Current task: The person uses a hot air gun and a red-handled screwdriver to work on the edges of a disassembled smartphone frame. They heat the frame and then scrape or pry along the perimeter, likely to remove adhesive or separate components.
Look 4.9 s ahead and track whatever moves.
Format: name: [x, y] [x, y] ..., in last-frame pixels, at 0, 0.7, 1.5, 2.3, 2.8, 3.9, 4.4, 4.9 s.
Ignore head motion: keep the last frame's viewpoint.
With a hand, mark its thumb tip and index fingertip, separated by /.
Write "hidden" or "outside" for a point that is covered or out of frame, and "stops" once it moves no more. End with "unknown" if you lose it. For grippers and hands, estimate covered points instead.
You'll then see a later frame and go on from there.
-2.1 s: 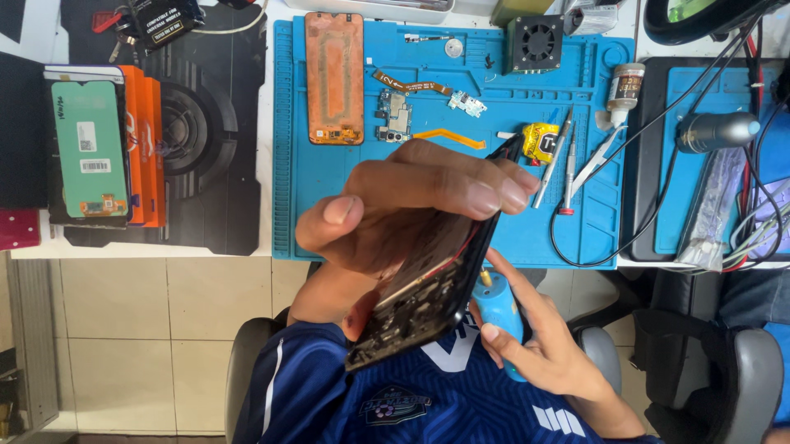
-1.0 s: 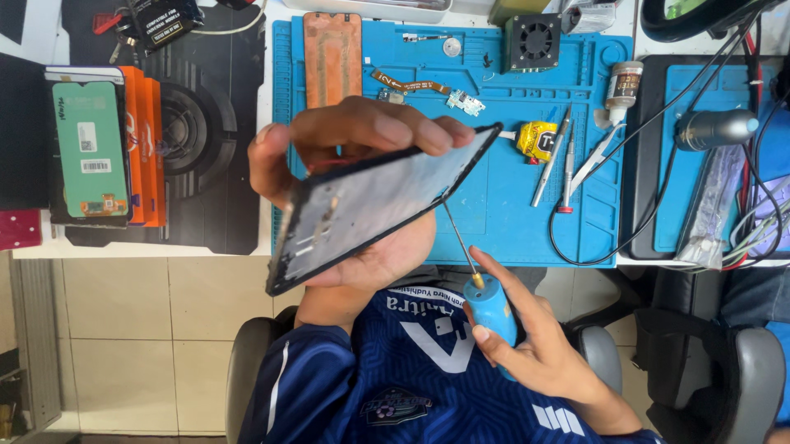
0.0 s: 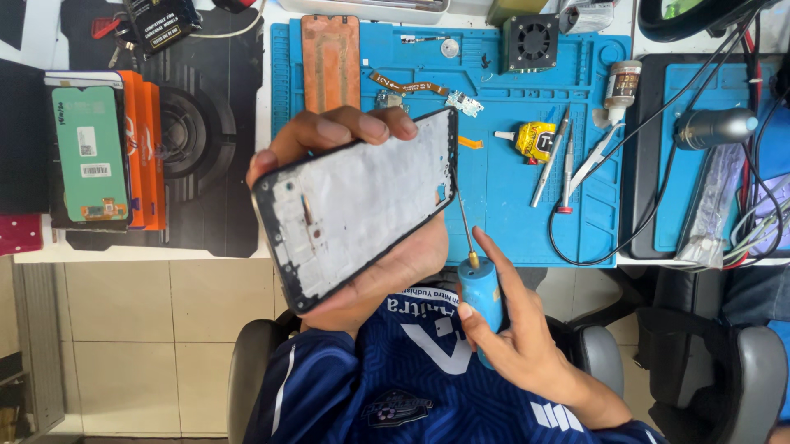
smartphone frame: [360, 207] [359, 227] [351, 224] [339, 214] [343, 135] [421, 175] [425, 203] [421, 227]
blue rotary tool with metal rod: [481, 297] [479, 295] [509, 290] [506, 271] [526, 260] [520, 248] [516, 250] [546, 241]
left hand: [289, 315]/[280, 174] [310, 340]/[278, 203] [289, 329]/[261, 197] [237, 312]/[291, 170] [220, 151]/[345, 70] [340, 155]/[414, 111] [348, 178]/[439, 150] [348, 164]/[450, 131]
right hand: [462, 306]/[477, 232] [459, 301]/[483, 231] [490, 302]/[515, 216] [488, 284]/[508, 201] [506, 275]/[522, 196] [500, 261]/[531, 182] [498, 263]/[529, 184] [527, 256]/[548, 176]

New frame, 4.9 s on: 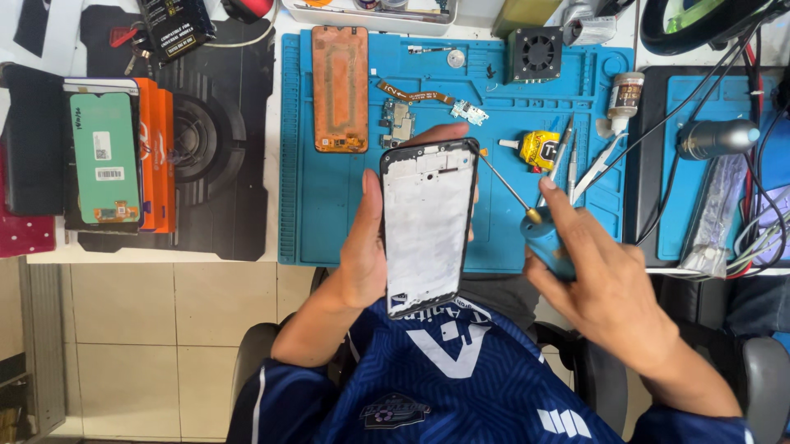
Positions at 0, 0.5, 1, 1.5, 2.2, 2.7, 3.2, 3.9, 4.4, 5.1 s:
smartphone frame: [427, 227] [414, 250] [423, 259] [424, 266] [412, 277] [415, 275] [414, 275] [438, 210] [458, 228] [457, 215]
blue rotary tool with metal rod: [548, 244] [577, 234] [569, 239] [578, 238] [583, 248] [580, 250] [576, 254] [611, 268] [635, 273] [632, 263]
left hand: [358, 164]/[456, 135] [394, 161]/[480, 170] [419, 167]/[497, 188] [437, 176]/[505, 212] [431, 188]/[501, 226] [435, 187]/[502, 225] [434, 187]/[501, 225] [462, 144]/[491, 187] [517, 214]/[505, 212] [472, 256]/[496, 174]
right hand: [529, 260]/[550, 180] [565, 251]/[559, 186] [555, 261]/[556, 187] [570, 260]/[560, 188] [574, 278]/[560, 217] [569, 276]/[560, 211] [564, 277]/[560, 211] [594, 279]/[598, 217] [608, 285]/[622, 219] [604, 279]/[610, 209]

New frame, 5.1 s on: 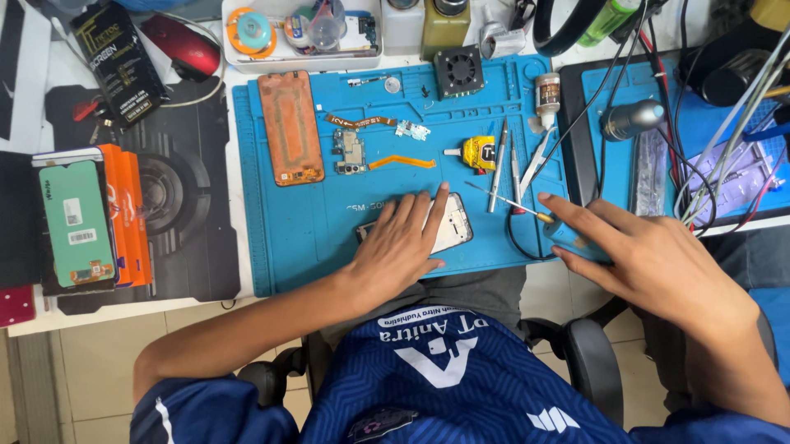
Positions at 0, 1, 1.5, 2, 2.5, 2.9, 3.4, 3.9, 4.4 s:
blue rotary tool with metal rod: [575, 239] [569, 292] [736, 134] hidden hidden hidden hidden hidden hidden
left hand: [441, 265]/[443, 184] [440, 275]/[434, 261] [379, 202]/[385, 193] [351, 215]/[341, 208] [337, 125]/[338, 113] [364, 89]/[358, 87] [353, 100]/[342, 97] [347, 95]/[333, 95] [393, 276]/[379, 193]
right hand: [556, 259]/[543, 195] [583, 322]/[536, 256] [696, 135]/[740, 98] [596, 29]/outside [620, 24]/outside [609, 11]/[649, 6] [600, 70]/[642, 27] [494, 152]/[512, 123] [460, 253]/[443, 190]

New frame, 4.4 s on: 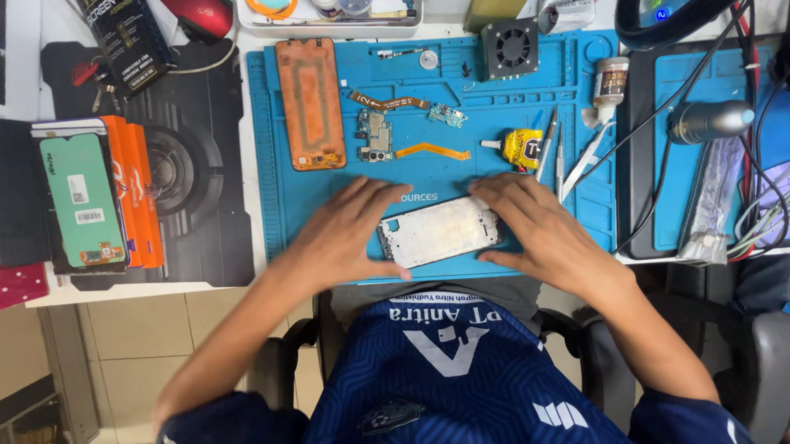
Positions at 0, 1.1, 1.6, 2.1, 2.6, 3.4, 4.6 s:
smartphone frame: [439, 232] [316, 191] [327, 181] [343, 194] [345, 196] [378, 167] [372, 150]
left hand: [406, 276]/[401, 185] [279, 214]/[334, 123] [264, 182]/[359, 110] [288, 180]/[380, 126] [296, 180]/[380, 131] [319, 158]/[432, 102] [317, 141]/[422, 91]
right hand: [481, 262]/[473, 192] [403, 175]/[421, 109] unknown

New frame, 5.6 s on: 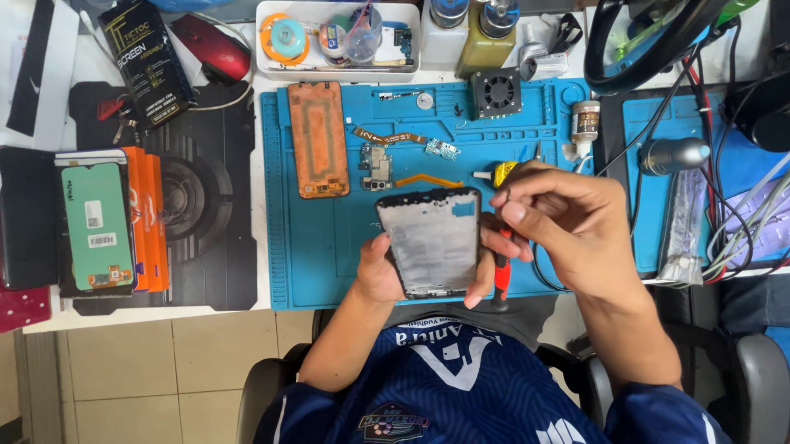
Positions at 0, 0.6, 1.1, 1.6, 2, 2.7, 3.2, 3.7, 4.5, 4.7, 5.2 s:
smartphone frame: [432, 244] [442, 280] [434, 271] [435, 275] [436, 275] [422, 250] [368, 213] [382, 205] [501, 262] stops
red and black screwdriver: [504, 261] [494, 323] [493, 312] [495, 312] [493, 317] [487, 253] [469, 41] [473, 38] [646, 241] [636, 244] [633, 239]
left hand: [372, 236]/[496, 213] [388, 262]/[504, 272] [377, 251]/[498, 265] [376, 253]/[497, 271] [380, 254]/[501, 277] [371, 249]/[477, 219] [306, 207]/[385, 150] [331, 190]/[408, 159] [437, 253]/[496, 187] [446, 251]/[502, 188] [444, 256]/[502, 189]
right hand: [509, 210]/[501, 199] [561, 195]/[546, 215] [519, 249]/[504, 240] [513, 258]/[507, 257] [535, 224]/[523, 236] [493, 271]/[486, 204] [487, 69]/[474, 36] [490, 57]/[479, 33] [657, 250]/[653, 227] [631, 250]/[636, 236] [621, 249]/[644, 233]

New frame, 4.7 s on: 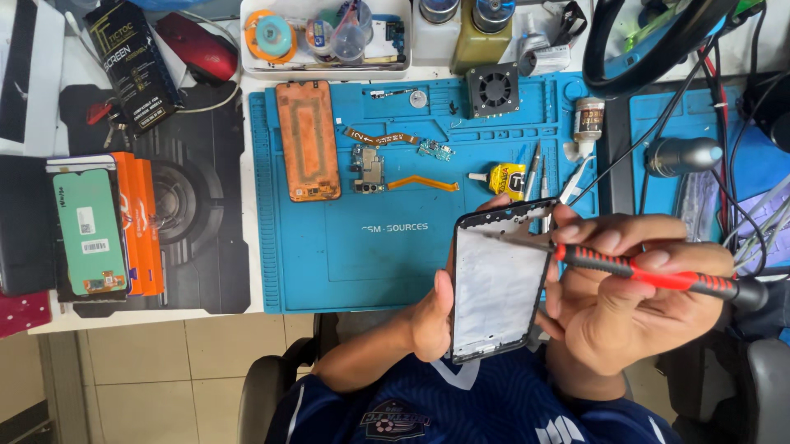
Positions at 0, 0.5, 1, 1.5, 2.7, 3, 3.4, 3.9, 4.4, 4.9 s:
smartphone frame: [500, 281] [501, 281] [500, 284] [497, 292] [492, 287] [491, 284] [486, 287] [484, 287] [486, 288] [484, 271]
red and black screwdriver: [642, 271] [639, 266] [634, 265] [624, 267] [602, 252] [600, 241] [587, 245] [587, 241] [574, 218] [568, 181]
left hand: [436, 272]/[500, 200] [434, 276]/[501, 201] [438, 276]/[528, 221] [436, 275]/[522, 224] [434, 260]/[532, 276] [434, 253]/[530, 280] [431, 253]/[528, 264] [430, 251]/[525, 267] [427, 241]/[533, 271] [413, 220]/[530, 254]
right hand: [635, 280]/[643, 261] [624, 279]/[652, 258] [619, 274]/[642, 260] [602, 263]/[628, 257] [580, 246]/[601, 238] [586, 230]/[603, 234] [575, 235]/[592, 225] [577, 230]/[585, 219] [574, 207]/[590, 180] [548, 191]/[555, 173]

